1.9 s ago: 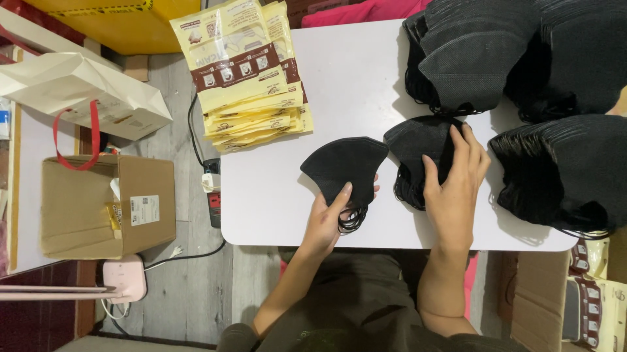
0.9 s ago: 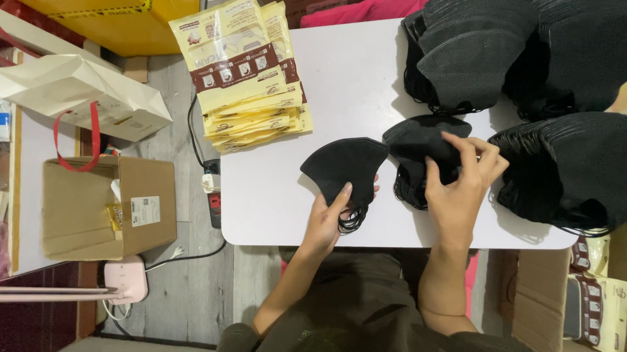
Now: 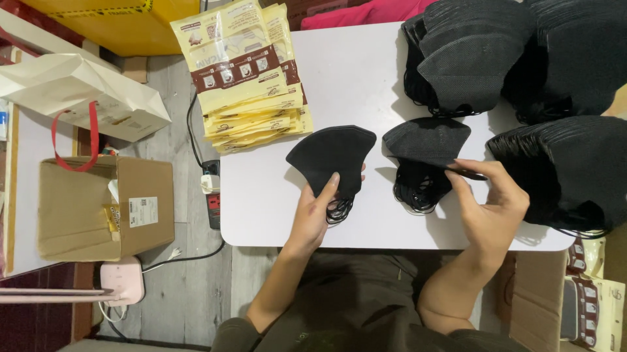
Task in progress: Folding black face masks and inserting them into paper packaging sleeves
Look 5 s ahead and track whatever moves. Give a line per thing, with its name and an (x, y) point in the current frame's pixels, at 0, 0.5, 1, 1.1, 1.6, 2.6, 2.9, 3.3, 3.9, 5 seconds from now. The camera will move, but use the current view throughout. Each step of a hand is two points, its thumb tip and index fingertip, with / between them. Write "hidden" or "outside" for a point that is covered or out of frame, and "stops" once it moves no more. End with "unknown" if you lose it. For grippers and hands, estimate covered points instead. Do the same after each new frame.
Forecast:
bunch of black face masks: (332, 160) (336, 167) (338, 163) (342, 163) (354, 156) (364, 178) (367, 182) (368, 184) (363, 207) (353, 206)
single black face mask: (437, 168) (442, 180) (448, 175) (441, 182) (385, 246) (370, 180) (372, 183) (371, 186) hidden hidden
left hand: (338, 176)/(353, 163) (342, 180)/(356, 169) (343, 178)/(354, 169) (345, 177)/(353, 167) (361, 167)/(363, 163) (367, 203)/(369, 194) (365, 204)/(369, 197) (356, 202)/(365, 191) (354, 204)/(367, 177) (351, 222)/(343, 177)
right hand: (452, 168)/(457, 163) (472, 174)/(475, 177) (490, 170)/(488, 169) (483, 173)/(481, 173) (409, 232)/(404, 229) (399, 169)/(414, 174) (401, 166)/(422, 168) (401, 168)/(415, 152) (389, 192)/(395, 179) (376, 198)/(373, 195)

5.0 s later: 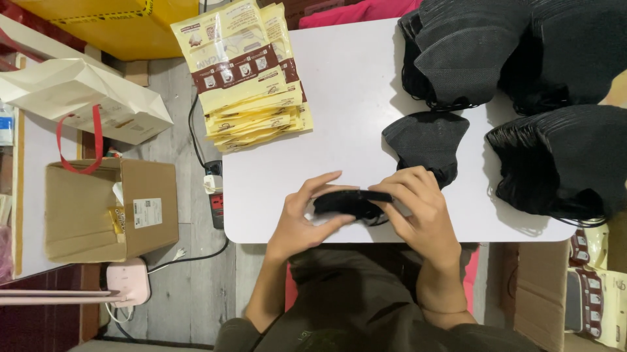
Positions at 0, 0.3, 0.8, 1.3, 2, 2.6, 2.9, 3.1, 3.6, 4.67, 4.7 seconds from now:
bunch of black face masks: (353, 202) (352, 204) (348, 191) (347, 188) (361, 205) (368, 215) (372, 211) (372, 207) (370, 204) (364, 197) (365, 197)
left hand: (352, 218)/(342, 174) (353, 205)/(354, 195) (342, 195)/(351, 183) (339, 194)/(348, 179) (352, 209)/(351, 195) (366, 225)/(370, 201) (369, 230)/(378, 215) (372, 226)/(382, 216) (373, 213)/(383, 205) stops
right hand: (376, 194)/(372, 191) (376, 201)/(366, 194) (346, 203)/(354, 157) (345, 202)/(355, 156) (375, 198)/(377, 192) (385, 206)/(386, 204) (392, 198)/(393, 193) (392, 190)/(391, 187) (391, 188)/(391, 182) (388, 181)/(388, 171) (388, 181)/(387, 171)

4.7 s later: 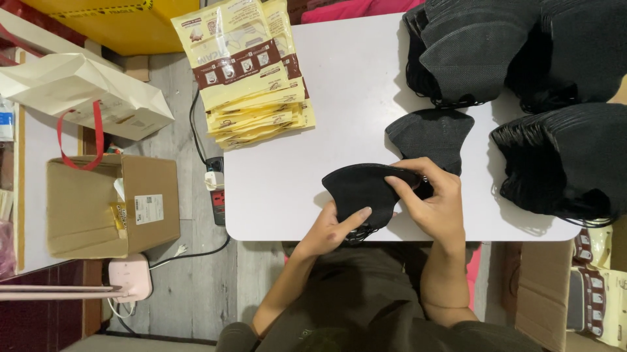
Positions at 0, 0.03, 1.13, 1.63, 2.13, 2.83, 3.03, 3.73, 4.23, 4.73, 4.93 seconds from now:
bunch of black face masks: (366, 193) (366, 192) (359, 179) (360, 180) (360, 180) (360, 181) (360, 180) (354, 175) stops
left hand: (375, 212)/(386, 201) (375, 212)/(387, 202) (366, 187)/(378, 192) (370, 191)/(379, 192) (379, 189)/(381, 197) (379, 188)/(382, 199) (378, 188)/(381, 198) (363, 184)/(371, 186) (365, 187)/(373, 186) (364, 188)/(374, 187) (360, 191)/(373, 184)
right hand: (390, 176)/(390, 165) (391, 176)/(390, 165) (440, 145)/(446, 140) (428, 151)/(452, 123) (425, 154)/(455, 118) (424, 153)/(452, 118) (424, 153)/(453, 117) (425, 152)/(454, 117) (428, 153)/(455, 121) (432, 152)/(466, 127) (447, 148)/(468, 135)

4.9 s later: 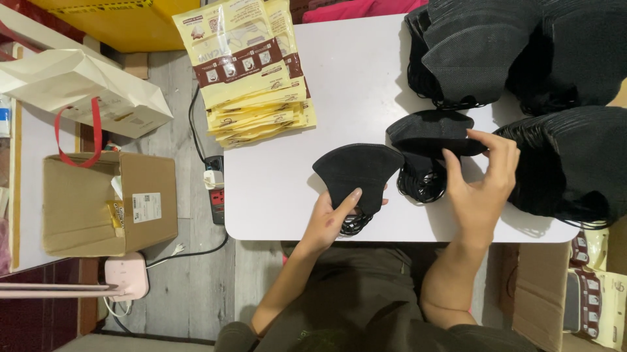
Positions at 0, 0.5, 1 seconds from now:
single black face mask: (438, 146) (437, 157) (457, 167)
right hand: (449, 147)/(470, 135) (459, 152)/(461, 152) (485, 157)/(493, 157)

